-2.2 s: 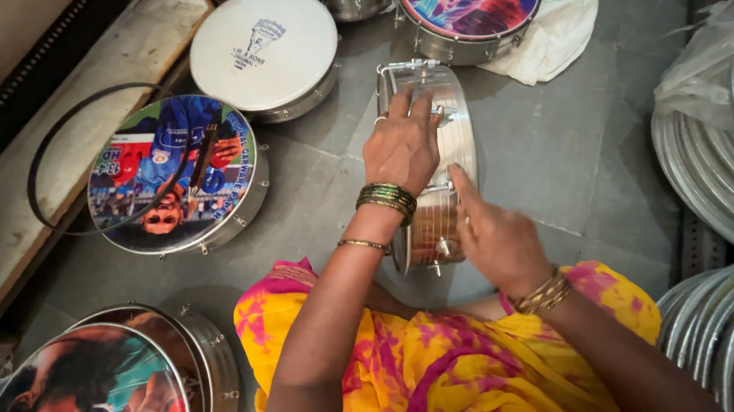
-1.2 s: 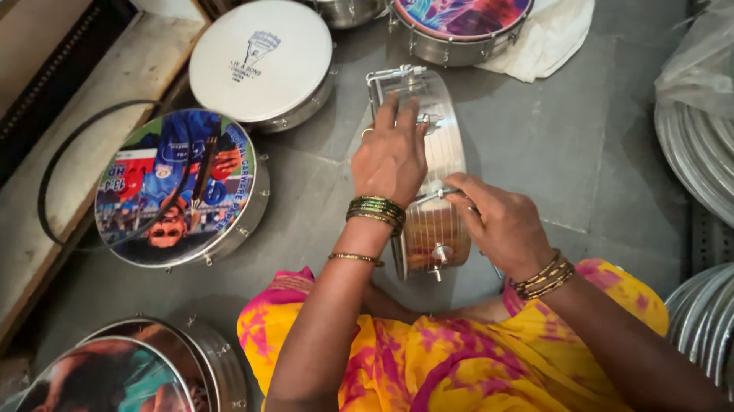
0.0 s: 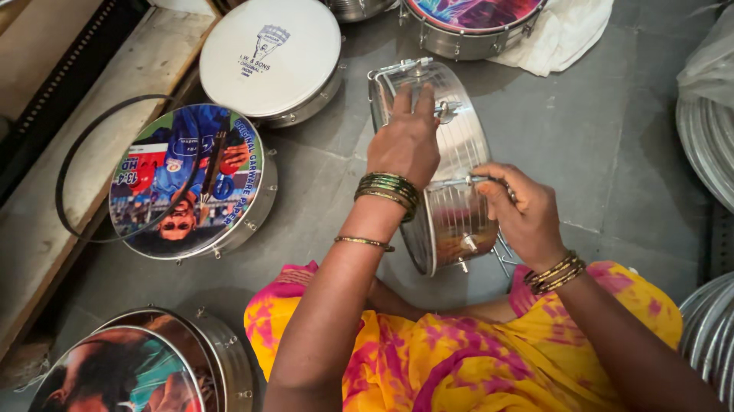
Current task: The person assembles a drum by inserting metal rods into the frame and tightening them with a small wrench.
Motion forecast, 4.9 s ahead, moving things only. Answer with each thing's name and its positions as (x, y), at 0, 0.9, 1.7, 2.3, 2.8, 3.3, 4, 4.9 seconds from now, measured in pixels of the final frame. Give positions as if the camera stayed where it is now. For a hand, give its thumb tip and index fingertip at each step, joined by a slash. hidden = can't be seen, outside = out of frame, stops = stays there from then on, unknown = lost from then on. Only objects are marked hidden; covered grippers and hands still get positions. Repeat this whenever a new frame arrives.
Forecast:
steel drum with shiny ribbed shell: (442, 167) (434, 165) (446, 177) (432, 196) (417, 198) (417, 202) (425, 200) (420, 201)
small metal wrench: (500, 187) (536, 204) (499, 210) (531, 166) (459, 143) (444, 160) hidden (454, 204)
hooked metal tension rod: (453, 182) (488, 184) hidden hidden hidden hidden hidden hidden
hooked metal tension rod: (440, 110) (440, 110) (440, 110) (440, 110) (406, 191) stops
left hand: (433, 123)/(426, 87) (416, 118)/(409, 83) (435, 150)/(434, 118) (428, 188)/(426, 159) (416, 196)/(407, 186) (400, 177)/(395, 174) (421, 120)/(405, 116) (417, 121)/(403, 118)
right hand: (480, 185)/(476, 172) (515, 195)/(518, 185) (498, 208)/(512, 211) (536, 116)/(535, 120) (453, 72)/(450, 84) (426, 96)/(435, 106) (437, 261)/(434, 265) (432, 198)/(438, 185)

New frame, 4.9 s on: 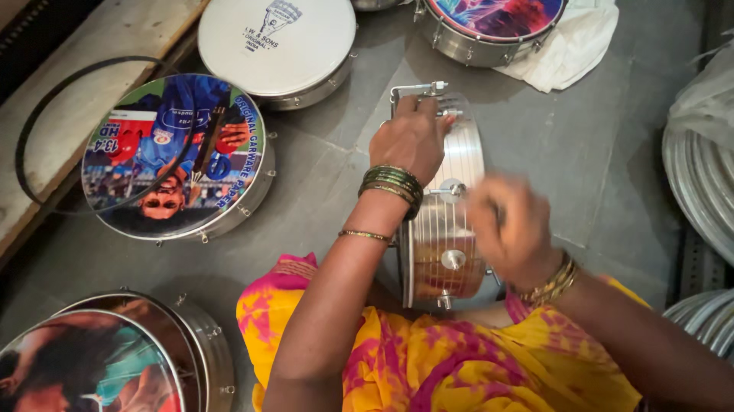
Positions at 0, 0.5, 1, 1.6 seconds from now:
small metal wrench: (495, 208) (520, 171) (473, 161) (502, 177)
right hand: (471, 199)/(481, 187) (553, 147)/(559, 125) (470, 127)/(466, 116) (537, 147)/(536, 126)

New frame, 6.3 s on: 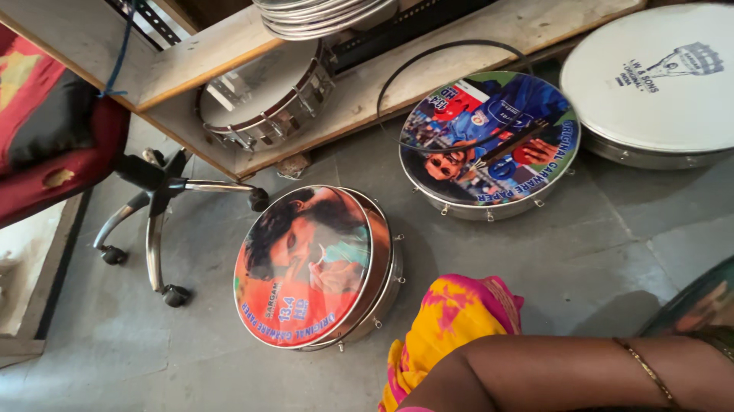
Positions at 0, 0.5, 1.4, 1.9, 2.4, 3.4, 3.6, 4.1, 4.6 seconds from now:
right hand: (586, 262)/(590, 243) (626, 293)/(631, 270) outside outside outside outside outside outside outside

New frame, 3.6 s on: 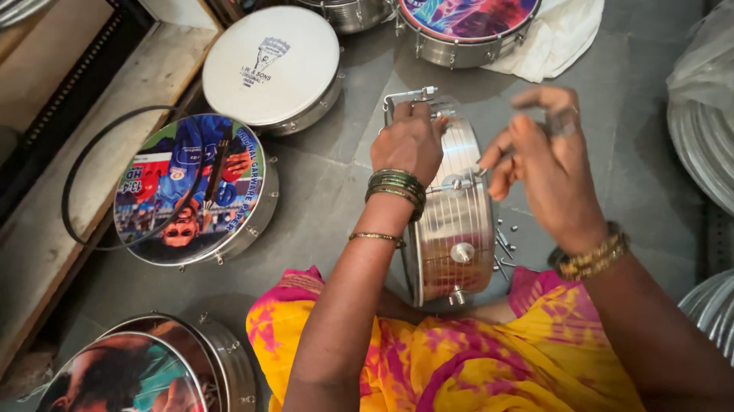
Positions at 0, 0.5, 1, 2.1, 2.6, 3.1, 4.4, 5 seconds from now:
steel drum with shiny ribbed shell: (447, 201) (449, 203) (449, 203) (450, 202) (447, 203) (452, 203) (455, 203) (464, 201)
small metal wrench: (516, 149) (487, 134) (535, 231) (483, 194) (483, 199) (485, 199) (515, 223) (504, 203)
hooked metal tension rod: (443, 187) (443, 187) (443, 187) (446, 188) (445, 189) (449, 187) (458, 196) (462, 187)
left hand: (443, 120)/(426, 116) (447, 119)/(428, 118) (446, 119)/(428, 118) (448, 119)/(431, 118) (448, 121)/(430, 121) (450, 116)/(432, 114) (458, 126)/(440, 123) (445, 194)/(441, 175)
right hand: (525, 120)/(518, 107) (467, 130)/(472, 126) (527, 216)/(502, 203) (479, 202)/(479, 177) (486, 220)/(469, 167) (491, 207)/(475, 171) (494, 218)/(494, 194) (484, 203)/(493, 181)

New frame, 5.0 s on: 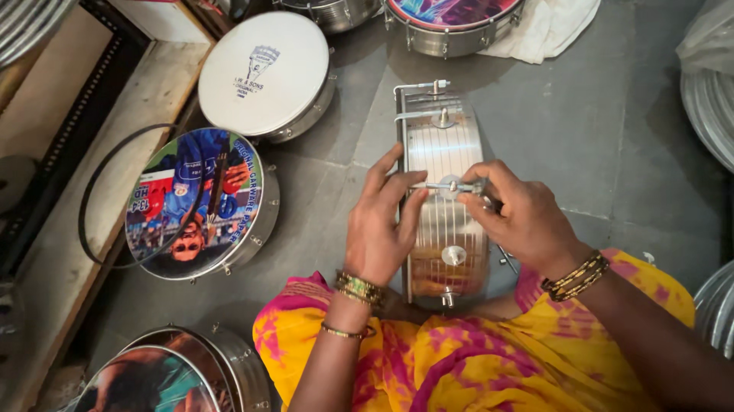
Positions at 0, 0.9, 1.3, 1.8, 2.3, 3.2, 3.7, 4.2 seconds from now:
steel drum with shiny ribbed shell: (443, 199) (438, 199) (436, 200) (436, 197) (433, 199) (423, 197) (420, 199) (418, 200)
small metal wrench: (486, 198) (476, 204) (480, 207) (480, 198) (450, 205) (439, 204) (428, 195) (410, 202)
hooked metal tension rod: (442, 185) (439, 188) (437, 189) (435, 186) (434, 188) (425, 187) (419, 191) (412, 192)
left hand: (423, 194)/(418, 175) (413, 194)/(413, 177) (412, 194)/(412, 178) (408, 195)/(408, 179) (408, 194)/(408, 176) (397, 191)/(397, 175) (391, 196)/(392, 183) (381, 200)/(385, 184)
right hand: (466, 200)/(473, 176) (473, 195)/(473, 187) (477, 195)/(476, 181) (477, 194)/(475, 170) (468, 193)/(464, 176) (461, 193)/(462, 174) (454, 193)/(454, 170) (440, 203)/(435, 175)

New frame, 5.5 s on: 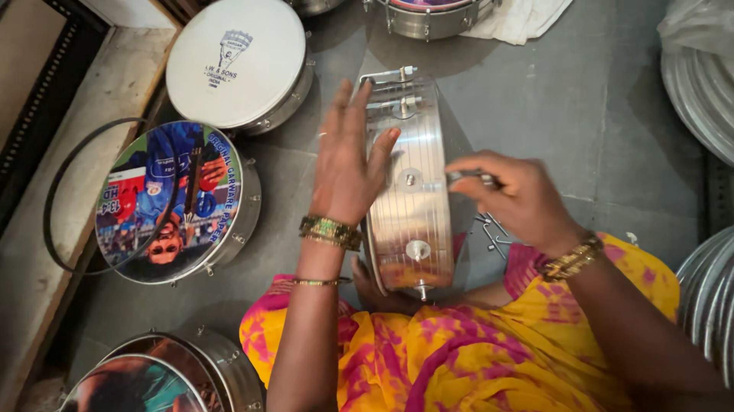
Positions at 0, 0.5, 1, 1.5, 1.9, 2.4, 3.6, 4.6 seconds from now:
steel drum with shiny ribbed shell: (407, 189) (401, 188) (387, 205) (390, 176) (388, 182) (359, 178) (392, 181) (398, 178)
small metal wrench: (476, 176) (505, 207) (481, 210) (457, 213) (457, 213) (435, 198) (211, 232) (285, 251)
left hand: (395, 131)/(367, 82) (385, 125)/(375, 100) (363, 143)/(346, 133) (364, 183)/(349, 177) (374, 210)/(362, 198) (336, 133)/(324, 115) (378, 125)/(377, 116) (382, 113)/(384, 106)
right hand: (462, 185)/(454, 169) (502, 213)/(504, 201) (455, 253)/(448, 248) (437, 195)/(424, 197) (429, 194)/(416, 201) (457, 174)/(467, 189) (409, 142)/(414, 127) (401, 122)/(396, 117)

